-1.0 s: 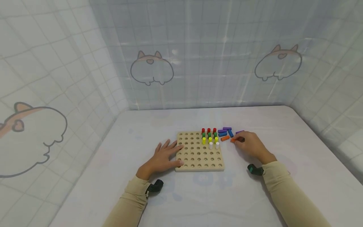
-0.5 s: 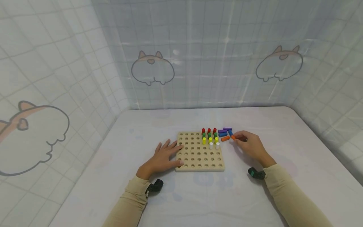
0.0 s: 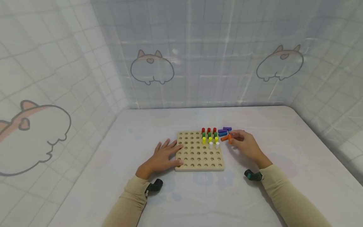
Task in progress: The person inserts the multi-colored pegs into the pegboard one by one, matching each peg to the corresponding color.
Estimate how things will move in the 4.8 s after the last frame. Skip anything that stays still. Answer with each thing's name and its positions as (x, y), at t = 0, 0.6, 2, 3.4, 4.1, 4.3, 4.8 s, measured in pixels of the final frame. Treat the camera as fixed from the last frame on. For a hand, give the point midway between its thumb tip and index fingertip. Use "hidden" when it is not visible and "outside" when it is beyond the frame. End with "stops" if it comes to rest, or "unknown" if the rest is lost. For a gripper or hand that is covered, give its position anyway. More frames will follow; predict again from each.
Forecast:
orange peg: (230, 139) (225, 143) (220, 149) stops
right hand: (225, 137) (220, 142) (215, 150) (224, 140) (243, 131) (243, 132) (240, 135)

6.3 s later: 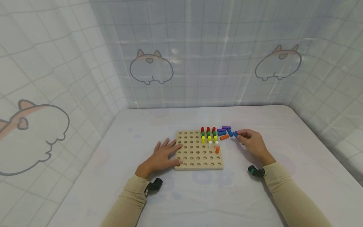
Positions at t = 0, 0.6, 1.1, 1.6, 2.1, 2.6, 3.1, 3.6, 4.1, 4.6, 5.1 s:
blue peg: (235, 135) (232, 137) (230, 140) (226, 146) (223, 150) (221, 151) (220, 153) (220, 154) stops
right hand: (233, 135) (228, 135) (225, 139) (220, 146) (217, 149) (215, 151) (213, 153) (213, 154) (213, 154) (213, 155) (214, 152)

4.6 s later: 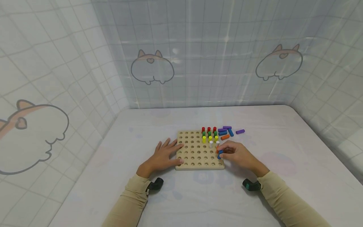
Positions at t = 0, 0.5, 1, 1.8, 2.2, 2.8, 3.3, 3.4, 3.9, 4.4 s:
right hand: (214, 155) (215, 151) (223, 136) (222, 135) (221, 138) (220, 138) (219, 132) (219, 132) (219, 134) (216, 133)

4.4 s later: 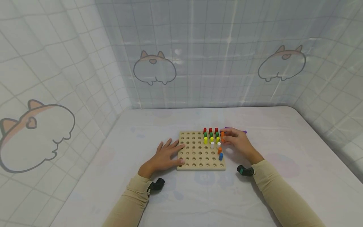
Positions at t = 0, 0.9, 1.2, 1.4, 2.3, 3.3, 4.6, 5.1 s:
orange peg: (223, 137) (219, 136) (217, 136) (217, 137) (213, 145) (212, 149) stops
right hand: (218, 134) (214, 135) (212, 135) (212, 136) (209, 146) (207, 150) (232, 131) (228, 134)

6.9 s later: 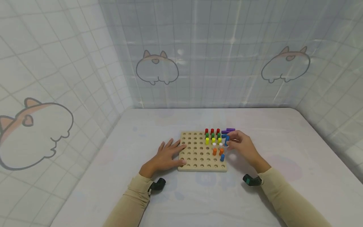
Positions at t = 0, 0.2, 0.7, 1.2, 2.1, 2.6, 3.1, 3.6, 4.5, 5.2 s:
blue peg: (227, 141) (226, 143) (219, 152) (217, 157) stops
right hand: (223, 139) (221, 142) (214, 153) (211, 159) (211, 156) (223, 139) (224, 132) (223, 136) stops

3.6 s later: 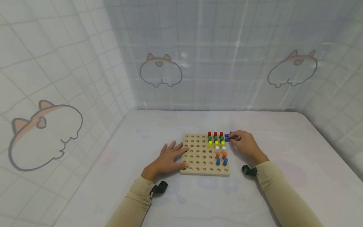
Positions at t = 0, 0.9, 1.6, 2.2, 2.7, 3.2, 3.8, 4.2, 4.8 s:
blue peg: (227, 139) (227, 138) (229, 141) (226, 142) (223, 147) (218, 152) (213, 159) stops
right hand: (226, 139) (226, 140) (225, 138) (222, 139) (217, 144) (213, 152) (208, 161) (207, 163) (207, 163)

